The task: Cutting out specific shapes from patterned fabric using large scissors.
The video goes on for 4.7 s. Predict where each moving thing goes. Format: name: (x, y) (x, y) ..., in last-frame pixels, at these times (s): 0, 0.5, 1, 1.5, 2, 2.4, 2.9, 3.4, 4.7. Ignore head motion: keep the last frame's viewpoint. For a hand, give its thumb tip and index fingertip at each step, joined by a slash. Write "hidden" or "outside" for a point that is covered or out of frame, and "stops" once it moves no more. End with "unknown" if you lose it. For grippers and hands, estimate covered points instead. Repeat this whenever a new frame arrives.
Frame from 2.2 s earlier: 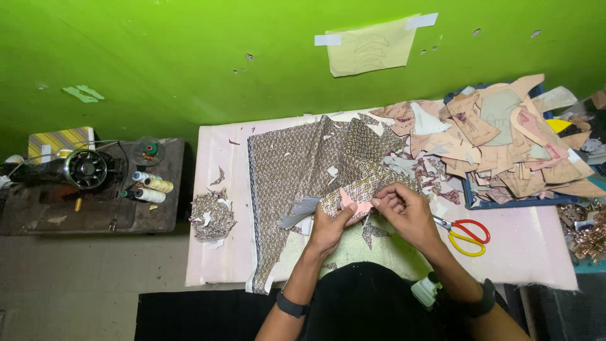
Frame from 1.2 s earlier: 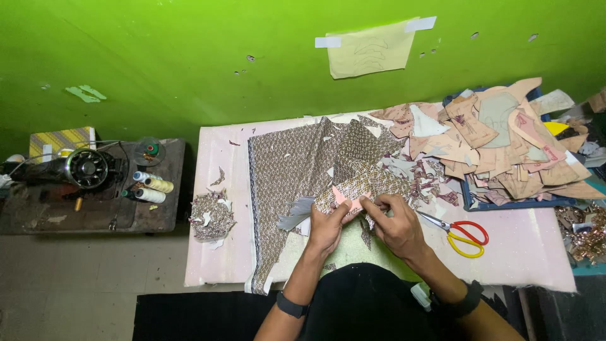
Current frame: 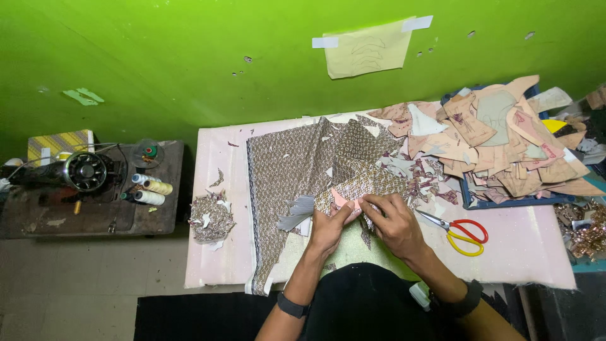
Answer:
large scissors with red and yellow handles: (452, 229) (452, 229) (457, 223) (446, 228) (419, 239) (382, 261) (358, 254) (361, 242) (369, 259)
brown patterned fabric sheet: (317, 175) (323, 172) (340, 168) (328, 173) (314, 178) (304, 181) (299, 183) stops
small pink pattern template: (347, 205) (349, 202) (360, 203) (347, 209) (332, 208) (324, 204) (316, 205) stops
left hand: (351, 204)/(346, 188) (353, 203)/(344, 189) (365, 206)/(351, 191) (350, 210)/(343, 200) (334, 211)/(326, 198) (326, 206)/(316, 192) (318, 206)/(315, 197) (322, 209)/(307, 196) (325, 206)/(316, 195)
right hand: (376, 214)/(362, 200) (416, 216)/(411, 200) (466, 233)/(467, 226) (457, 241)/(464, 230) (423, 243)/(414, 258) (399, 249)/(375, 287) (369, 245)/(351, 278) (367, 242)/(350, 257) (372, 261)/(376, 288)

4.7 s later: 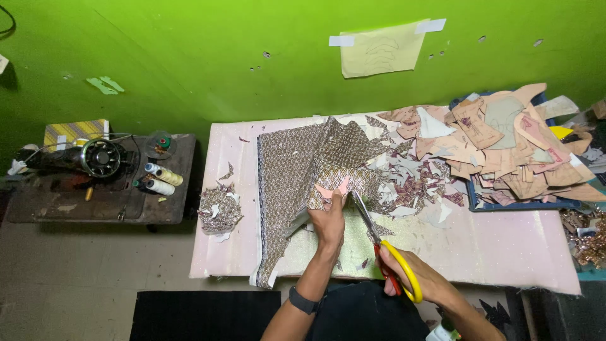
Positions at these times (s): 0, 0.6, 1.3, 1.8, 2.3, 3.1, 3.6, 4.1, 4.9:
large scissors with red and yellow handles: (380, 244) (364, 227) (367, 226) (368, 222) (370, 219) (379, 227) (397, 234) (404, 233) (407, 240)
small pink pattern template: (332, 191) (339, 193) (342, 192) (347, 192) (347, 192) (344, 191) (341, 195) (344, 205) (344, 215)
left hand: (338, 193)/(329, 183) (344, 194)/(335, 185) (346, 192)/(335, 183) (352, 193)/(349, 190) (352, 192)/(349, 187) (347, 192)/(336, 179) (339, 196)/(330, 180) (343, 209)/(339, 190) (342, 218)/(338, 196)
right hand: (383, 245)/(385, 273) (363, 231)/(356, 243) (368, 230)/(357, 242) (369, 226)/(362, 243) (369, 227)/(365, 245) (381, 230)/(378, 250) (408, 234)/(397, 255) (423, 238)/(408, 256) (429, 246)/(421, 259)

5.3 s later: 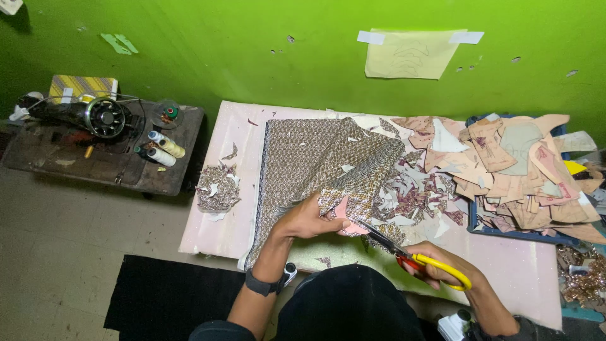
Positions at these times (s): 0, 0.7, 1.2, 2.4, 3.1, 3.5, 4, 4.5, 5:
large scissors with red and yellow handles: (407, 254) (406, 258) (404, 257) (401, 253) (397, 253) (398, 250) (394, 248) (393, 249) (404, 251)
small pink pattern template: (347, 221) (348, 225) (351, 228) (359, 231) (370, 223) (374, 219) stops
left hand: (345, 225)/(348, 200) (346, 230)/(351, 203) (348, 233)/(352, 212) (359, 235)/(362, 204) (373, 229)/(378, 203) (374, 222)/(376, 194) (372, 221)/(374, 190) (372, 223)/(376, 194) (375, 221)/(376, 196)
right hand: (434, 269)/(415, 275) (427, 272)/(405, 271) (415, 275)/(407, 273) (418, 276)/(403, 265) (416, 265)/(387, 266) (415, 262)/(387, 263) (413, 259)/(382, 261) (407, 258)/(385, 265) (408, 261)/(386, 250)

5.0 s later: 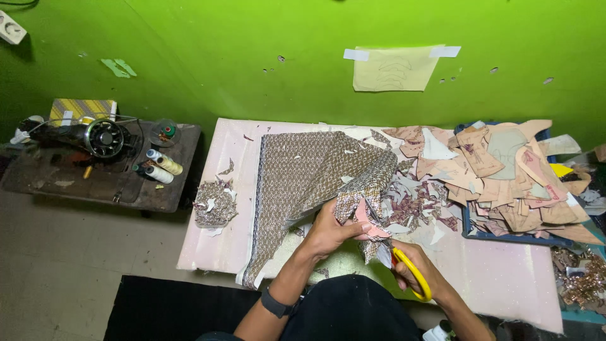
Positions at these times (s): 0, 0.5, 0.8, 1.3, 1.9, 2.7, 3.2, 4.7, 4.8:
large scissors with red and yellow handles: (398, 256) (398, 257) (397, 258) (390, 258) (385, 258) (386, 255) (395, 256) (408, 234) (409, 234)
small pink pattern template: (367, 224) (366, 226) (364, 224) (366, 225) (368, 223) (367, 226) (363, 228) (340, 245) (338, 246)
left hand: (368, 227)/(368, 202) (366, 228)/(361, 210) (363, 222)/(361, 210) (366, 223)/(362, 205) (368, 222)/(362, 200) (366, 225)/(361, 200) (360, 226)/(355, 200) (342, 246)/(335, 221) (340, 245)/(334, 219)
right hand: (401, 265)/(381, 256) (392, 266)/(396, 263) (391, 267)/(395, 264) (397, 267)/(381, 269) (397, 264)/(376, 270) (396, 260)/(374, 267) (398, 260)/(385, 270) (431, 255)/(423, 241) (427, 252)/(423, 240)

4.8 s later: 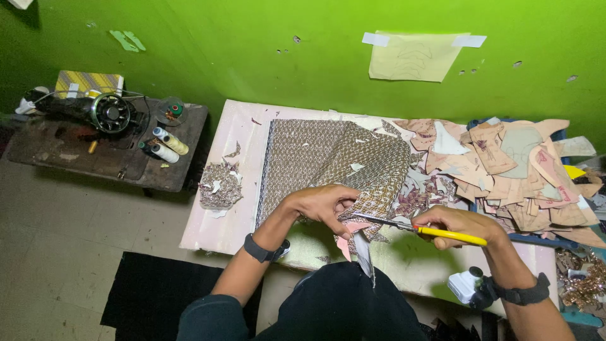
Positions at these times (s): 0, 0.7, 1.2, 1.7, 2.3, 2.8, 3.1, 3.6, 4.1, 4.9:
large scissors with red and yellow handles: (419, 229) (416, 224) (413, 222) (407, 217) (405, 213) (402, 223) (431, 234) (387, 212) (462, 177) outside
brown patterned fabric sheet: (330, 170) (332, 169) (329, 170) (331, 170) (331, 170) (329, 177) (333, 189) stops
small pink pattern template: (345, 236) (343, 235) (344, 232) (347, 232) (348, 236) (313, 242) (301, 263) (375, 227) (429, 211) (558, 202)
left hand: (347, 236)/(342, 209) (347, 235)/(342, 209) (346, 234)/(339, 205) (349, 233)/(349, 213) (348, 236)/(347, 217) (316, 240)/(327, 219) (304, 259)/(309, 244) (373, 223)/(366, 221) (425, 213)/(420, 210) (555, 199)/(546, 203)
right hand: (437, 249)/(432, 236) (434, 251)/(416, 225) (433, 250)/(421, 226) (436, 239)/(419, 225) (432, 235)/(420, 222) (409, 246)/(413, 234) (427, 255)/(432, 243) (381, 225)/(388, 221) (446, 190)/(451, 186) (569, 203)/(599, 192)

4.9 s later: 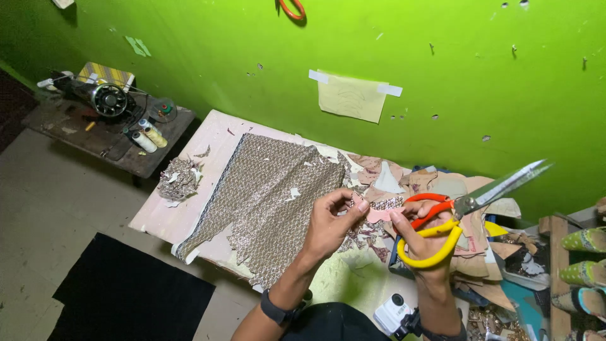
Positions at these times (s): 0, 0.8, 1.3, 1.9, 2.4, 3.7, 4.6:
large scissors with red and yellow handles: (454, 213) (480, 221) (482, 227) (488, 234) (472, 229) (457, 267) (407, 273)
small pink pattern template: (379, 214) (398, 215) (397, 214) (400, 213) (392, 208) (388, 201) (387, 200)
left hand: (366, 207)/(364, 211) (384, 206)/(382, 207) (395, 216)/(386, 203) (391, 213)/(386, 200) (392, 211)/(381, 190) (384, 205)/(378, 187) (385, 210)/(386, 190)
right hand: (395, 219)/(418, 213) (414, 219)/(440, 214) (417, 221)/(442, 217) (418, 221)/(447, 220) (409, 221)/(435, 219) (416, 275)/(425, 271) (398, 286)/(399, 278)

